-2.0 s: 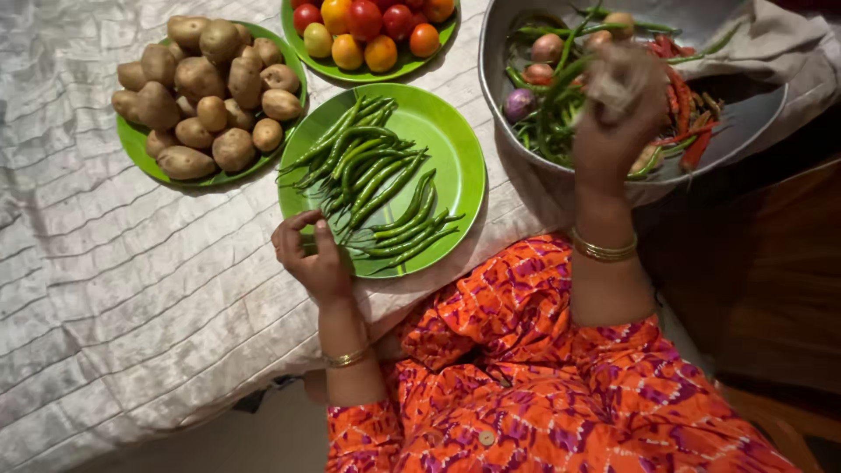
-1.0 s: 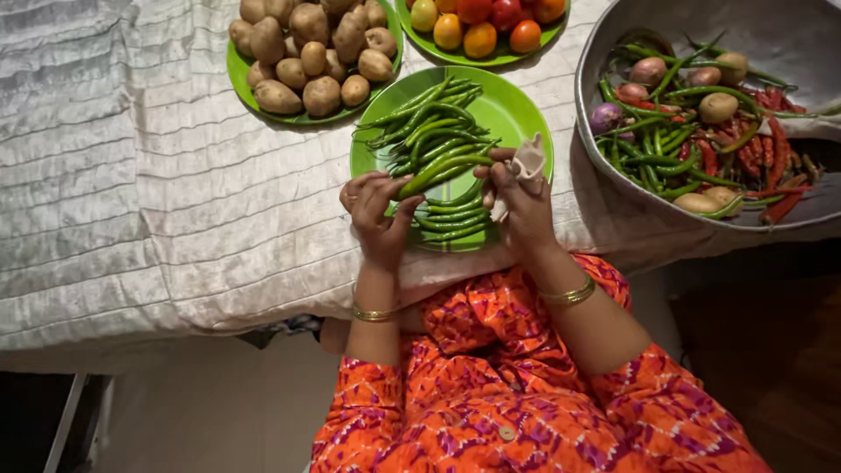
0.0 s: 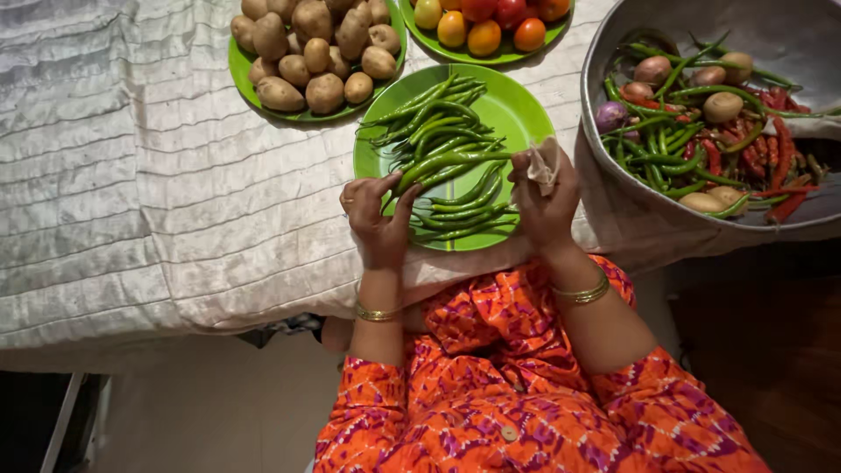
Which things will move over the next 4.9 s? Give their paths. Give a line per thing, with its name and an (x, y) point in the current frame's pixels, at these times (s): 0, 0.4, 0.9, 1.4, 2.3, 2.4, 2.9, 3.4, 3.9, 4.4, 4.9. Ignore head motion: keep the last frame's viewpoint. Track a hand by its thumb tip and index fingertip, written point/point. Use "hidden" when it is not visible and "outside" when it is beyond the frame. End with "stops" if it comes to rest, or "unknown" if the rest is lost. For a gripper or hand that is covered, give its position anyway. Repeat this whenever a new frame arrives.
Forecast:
small white wiping cloth: (543, 167) (554, 164) (563, 163) (464, 200) (460, 201) (462, 203) (484, 204) (501, 194) (540, 171) (544, 164) (547, 168)
thick long green chili: (448, 160) (454, 162) (456, 176) (447, 179) (501, 211) (500, 217) (500, 217) (484, 193) (452, 167) (452, 157) (446, 163)
left hand: (419, 188)/(399, 175) (420, 188)/(402, 177) (422, 190)/(406, 180) (445, 223)/(421, 211) (438, 214)/(429, 211) (432, 208)/(431, 207) (444, 211)/(430, 202) (432, 199)/(421, 192) (409, 194)/(403, 183) (404, 192)/(396, 179) (404, 190)/(394, 178)
right hand: (519, 160)/(522, 164) (524, 153)/(529, 162) (537, 155)/(536, 153) (439, 221)/(448, 160) (444, 217)/(442, 207) (445, 217)/(444, 207) (460, 215)/(462, 202) (477, 201)/(479, 190) (505, 173)/(508, 165) (523, 161)/(523, 150) (518, 166)/(519, 160)

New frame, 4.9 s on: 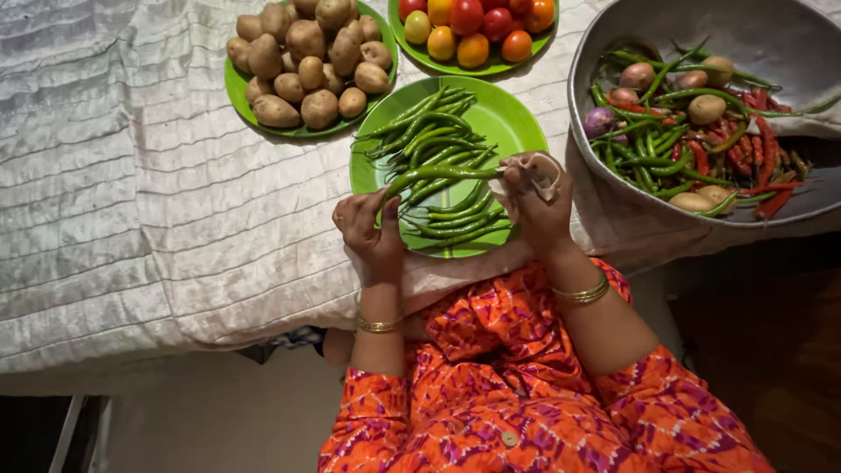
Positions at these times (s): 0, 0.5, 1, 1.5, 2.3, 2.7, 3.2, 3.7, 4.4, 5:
small white wiping cloth: (539, 175) (547, 176) (556, 163) (475, 218) (513, 186) (550, 109) (543, 97) (546, 99) (542, 104) (546, 121)
thick long green chili: (440, 172) (477, 209) (485, 208) (465, 172) (514, 164) (458, 154) (456, 138) (418, 90) (414, 100) (427, 93)
left hand: (399, 199)/(389, 188) (401, 209)/(404, 213) (445, 228)/(429, 206) (445, 226)/(425, 218) (443, 215)/(440, 201) (394, 165)/(395, 149) (402, 144)/(395, 134) (371, 118)/(365, 114) (368, 125)/(367, 115) (379, 126)/(367, 98)
right hand: (511, 173)/(512, 167) (530, 168)/(524, 174) (564, 153)/(548, 160) (449, 225)/(453, 218) (483, 186)/(486, 184) (521, 112)/(529, 107) (517, 103)/(519, 105) (525, 99)/(520, 93) (519, 105)/(516, 102) (543, 110)/(546, 91)

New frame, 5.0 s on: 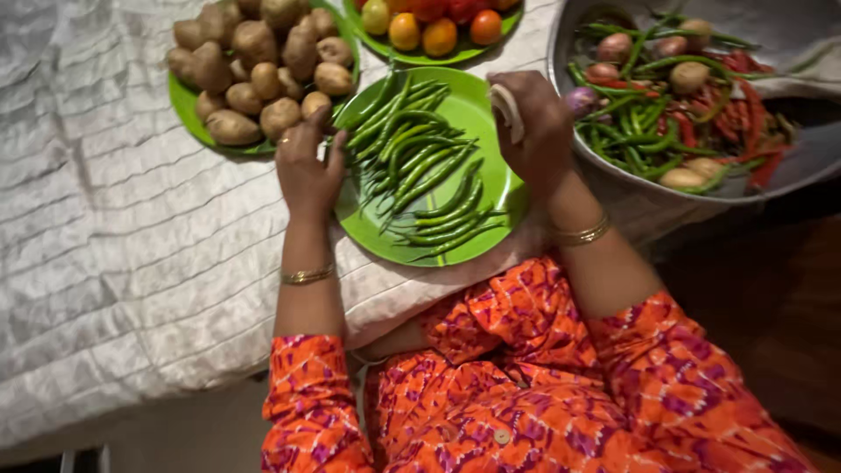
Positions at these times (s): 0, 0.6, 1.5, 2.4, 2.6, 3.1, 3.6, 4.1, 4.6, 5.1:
small white wiping cloth: (506, 110) (609, 110) (637, 80) (679, 73) (564, 136) (463, 208) (495, 169) (506, 159) stops
curved green chili: hidden hidden (610, 93) (648, 90) (555, 118) (427, 181) (432, 166) (439, 177) (447, 183) (450, 188)
left hand: (344, 134)/(328, 107) (340, 131)/(328, 107) (336, 129)/(329, 112) (333, 131)/(326, 115) (355, 142)/(356, 130) (422, 188)/(415, 167) (404, 170)/(402, 153) (406, 179)/(400, 168) stops
right hand: (502, 100)/(501, 80) (625, 120)/(624, 115) (631, 93)/(639, 69) (653, 53)/(670, 53) (541, 139)/(564, 117) (446, 201)/(443, 182) (465, 158)/(469, 152) (480, 153)/(482, 157) (501, 142)/(492, 159) (509, 132)/(489, 165)

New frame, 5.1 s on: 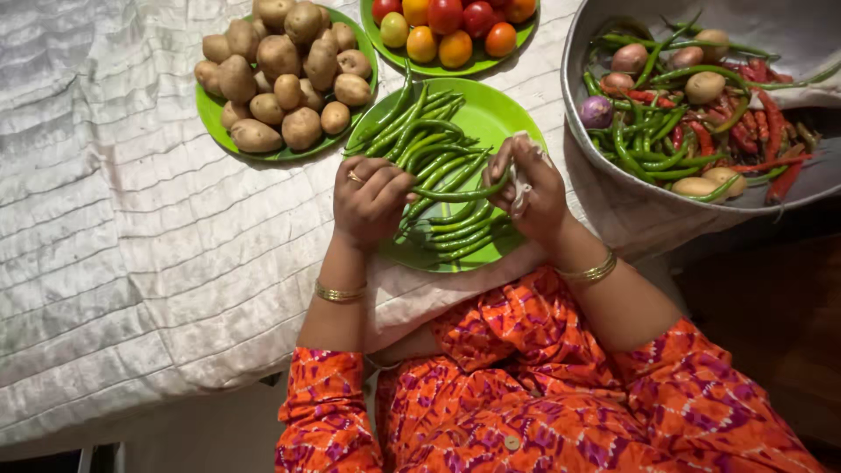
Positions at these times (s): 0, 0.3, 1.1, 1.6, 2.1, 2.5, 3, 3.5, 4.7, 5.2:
small white wiping cloth: (523, 171) (527, 144) (434, 188) (430, 189) (447, 192) (453, 182) (467, 175) (476, 167) (497, 151) (494, 151)
curved green chili: (464, 196) (453, 170) (414, 174) (415, 158) (436, 188) (427, 175) (423, 163) (424, 156) (393, 209) (391, 218)
left hand: (419, 188)/(411, 180) (408, 183)/(397, 176) (430, 203)/(420, 193) (426, 195)/(420, 194) (422, 193)/(430, 183) (404, 173)/(408, 162) (389, 165)/(390, 153) (387, 164)/(384, 151) (389, 165)/(378, 167) (399, 194)/(382, 189)
right hand: (523, 140)/(503, 172) (559, 121)/(509, 125) (452, 204)/(421, 191) (444, 207)/(422, 166) (440, 199)/(441, 203) (445, 191)/(446, 200) (457, 180)/(460, 199) (465, 175)/(471, 192) (482, 151)/(485, 163) (479, 153)/(483, 165)

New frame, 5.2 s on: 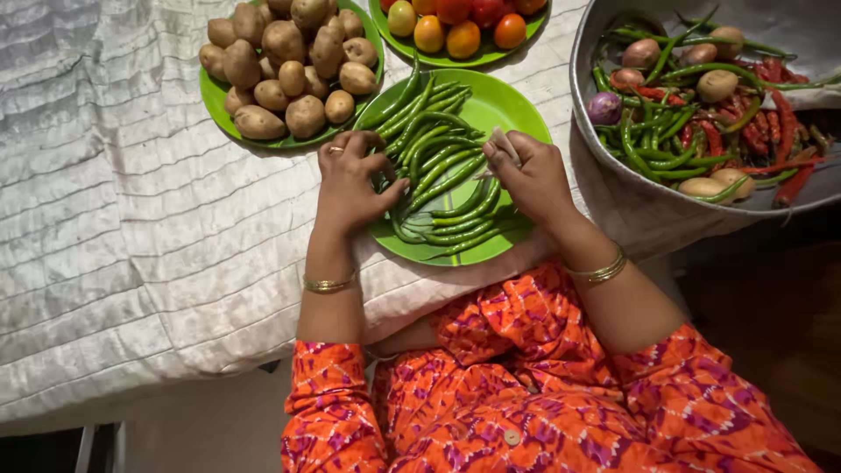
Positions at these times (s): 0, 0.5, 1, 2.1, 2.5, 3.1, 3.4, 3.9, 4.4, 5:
small white wiping cloth: (503, 146) (503, 145) (500, 146) (499, 149) (498, 150) (493, 150) (492, 150) (494, 152) (636, 104) (621, 127)
curved green chili: (397, 210) (362, 133) (357, 109) (390, 106) (389, 113) (396, 104) (384, 101) stops
left hand: (405, 187)/(389, 181) (353, 145)/(351, 145) (331, 136)/(320, 128) (370, 146)/(362, 134) (362, 149)/(362, 133) (387, 152)/(387, 133) (385, 152)/(383, 132) (374, 145)/(372, 131) (356, 150)/(359, 145) (349, 160)/(355, 150)
right hand: (488, 147)/(492, 160) (489, 147)/(494, 160) (487, 148)/(493, 162) (484, 151)/(496, 165) (482, 153)/(493, 166) (480, 155)/(498, 169) (478, 154)/(492, 167) (478, 153)/(495, 166) (624, 99)/(621, 109) (606, 124)/(627, 144)

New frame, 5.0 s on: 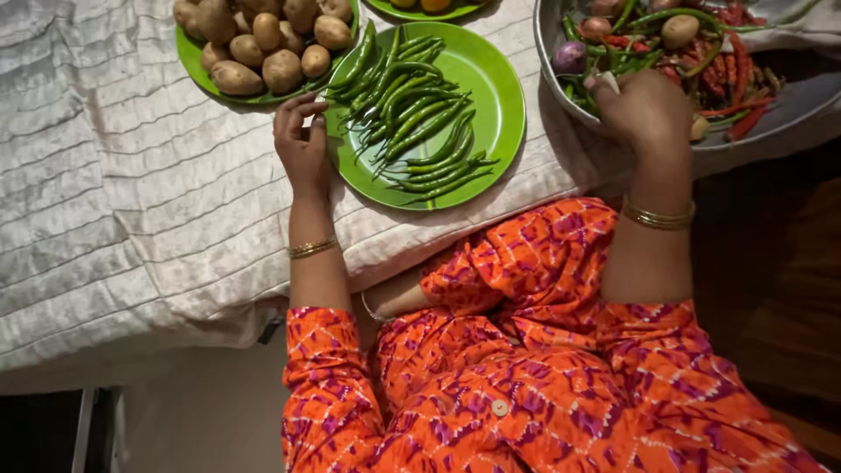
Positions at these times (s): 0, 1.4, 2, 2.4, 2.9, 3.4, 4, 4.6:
small white wiping cloth: (606, 84) (498, 48) (469, 121) (449, 140) (461, 131) (486, 105) (498, 92) (492, 101)
slender green chili: hidden hidden (505, 68) (444, 87) (426, 105) (413, 87) (416, 83) (417, 62)
left hand: (321, 120)/(327, 109) (317, 115)/(318, 102) (452, 99)/(450, 63) (430, 115)/(431, 86) (406, 94)/(396, 76) (365, 78)/(359, 77) (366, 87)/(361, 81) (376, 94)/(370, 81)
right hand: (590, 81)/(611, 103) (487, 47)/(480, 40) (457, 109)/(453, 79) (435, 141)/(435, 100) (425, 128)/(435, 108) (453, 100)/(460, 104) (467, 89)/(468, 98) (458, 85)/(475, 104)

